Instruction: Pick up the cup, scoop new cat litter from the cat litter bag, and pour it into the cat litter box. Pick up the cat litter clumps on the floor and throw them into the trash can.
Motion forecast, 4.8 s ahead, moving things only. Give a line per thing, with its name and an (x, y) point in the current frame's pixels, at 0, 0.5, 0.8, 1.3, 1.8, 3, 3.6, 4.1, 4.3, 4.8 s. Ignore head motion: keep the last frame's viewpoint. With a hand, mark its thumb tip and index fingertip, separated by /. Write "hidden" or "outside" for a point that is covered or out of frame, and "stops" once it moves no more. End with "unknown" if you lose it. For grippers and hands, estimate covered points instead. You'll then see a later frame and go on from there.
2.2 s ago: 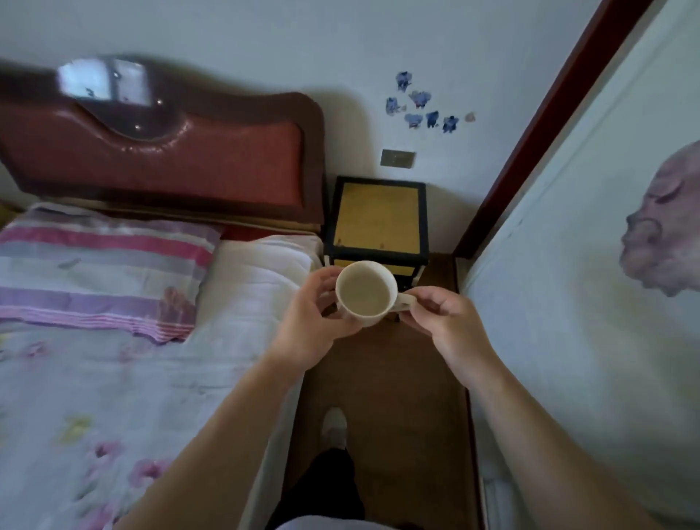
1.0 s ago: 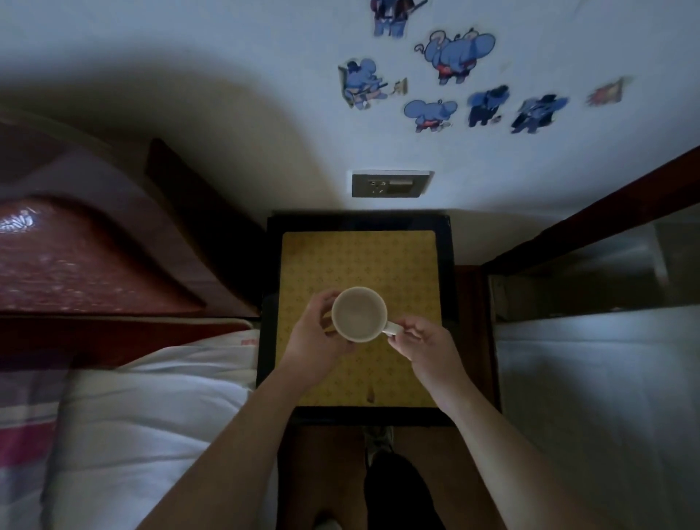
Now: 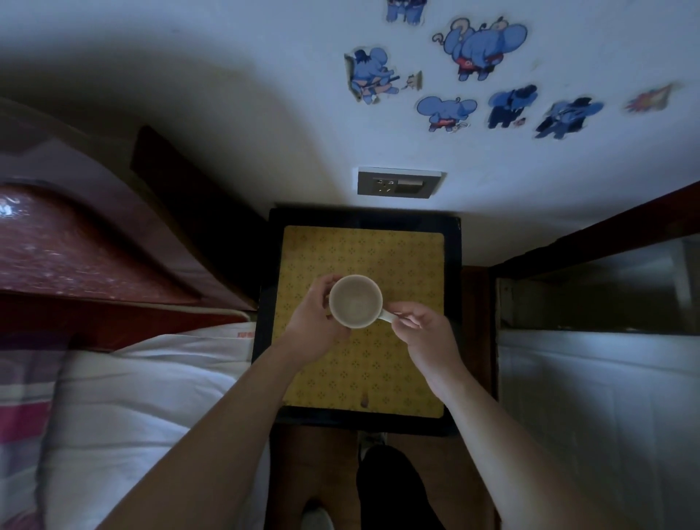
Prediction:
white cup with handle: (355, 302) (351, 319) (351, 319) (351, 319) hidden hidden hidden hidden hidden hidden
left hand: (352, 334)/(345, 279) (317, 378)/(272, 283) outside/(76, 502) unknown
right hand: (392, 320)/(385, 306) (390, 352)/(389, 314) outside/(331, 476) unknown

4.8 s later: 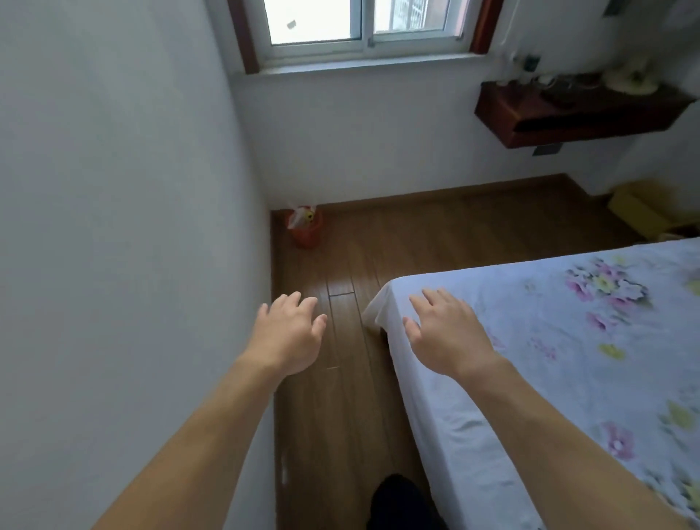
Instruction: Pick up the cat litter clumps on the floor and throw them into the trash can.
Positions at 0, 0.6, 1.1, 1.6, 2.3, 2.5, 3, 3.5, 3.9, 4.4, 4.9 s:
left hand: (323, 313)/(315, 305) (349, 149)/(345, 148) (383, 106)/(381, 114) (467, 90)/(469, 97) (590, 73)/(598, 73) (631, 75)/(639, 74) outside outside outside (643, 199)/(645, 197) (620, 219)/(623, 218)
right hand: (409, 315)/(414, 312) (415, 151)/(418, 154) (430, 118)/(435, 128) (504, 115)/(509, 126) (624, 89)/(632, 100) (670, 77)/(670, 98) outside outside outside (659, 201)/(661, 207) (629, 222)/(633, 223)

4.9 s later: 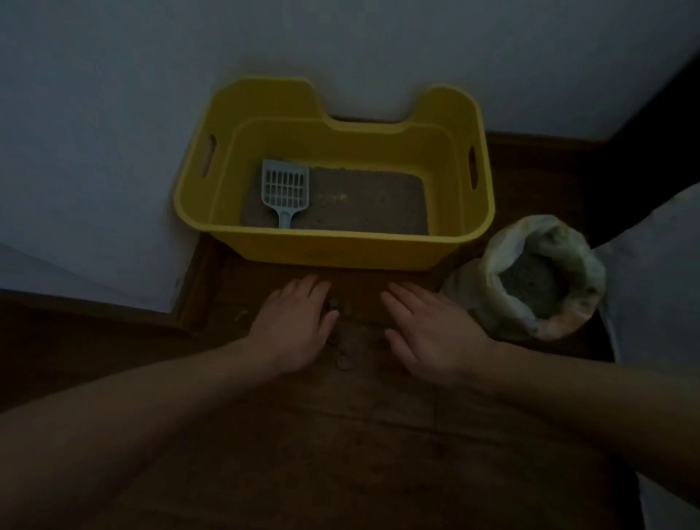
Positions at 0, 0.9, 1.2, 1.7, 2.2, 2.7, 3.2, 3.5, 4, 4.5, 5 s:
gray cat litter clumps: (332, 306) (332, 306) (325, 338) (320, 308) (318, 302) (309, 304) (312, 301) (323, 307) (488, 151) hidden hidden
gray cat litter clumps: (345, 360) (345, 360) (349, 353) (359, 303) (352, 307) (334, 302) (340, 300) (359, 303) (616, 164) hidden hidden
left hand: (337, 308)/(330, 279) (332, 350)/(338, 330) (333, 346)/(329, 334) (323, 317)/(323, 296) (326, 310)/(323, 300) (315, 310)/(314, 299) (319, 306)/(319, 296) (330, 313)/(329, 300) (471, 199)/(446, 176) unknown
right hand: (381, 328)/(379, 287) (338, 372)/(348, 351) (346, 363)/(353, 351) (357, 310)/(355, 294) (350, 315)/(349, 307) (331, 309)/(326, 288) (334, 305)/(332, 296) (353, 308)/(349, 294) (537, 208)/(522, 183) unknown

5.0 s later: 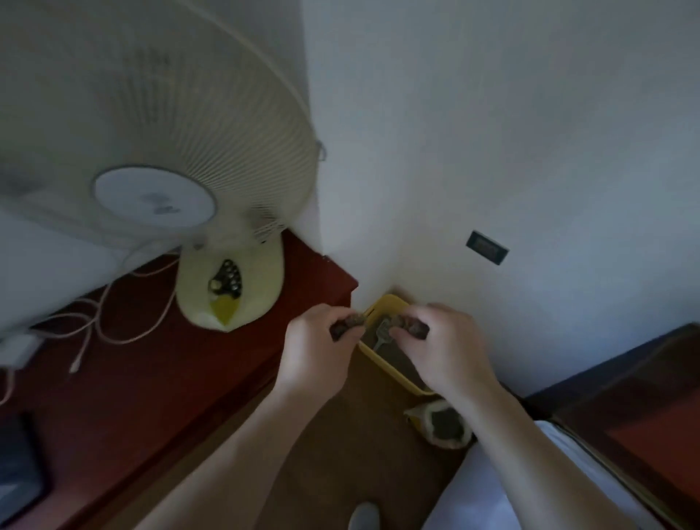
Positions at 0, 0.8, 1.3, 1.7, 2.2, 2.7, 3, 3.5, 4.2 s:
gray cat litter clumps: (348, 325) outside hidden hidden hidden hidden hidden outside outside
gray cat litter clumps: (410, 325) outside hidden hidden hidden hidden hidden outside hidden
left hand: (358, 327)/(359, 315) outside unknown
right hand: (391, 328)/(399, 327) outside unknown

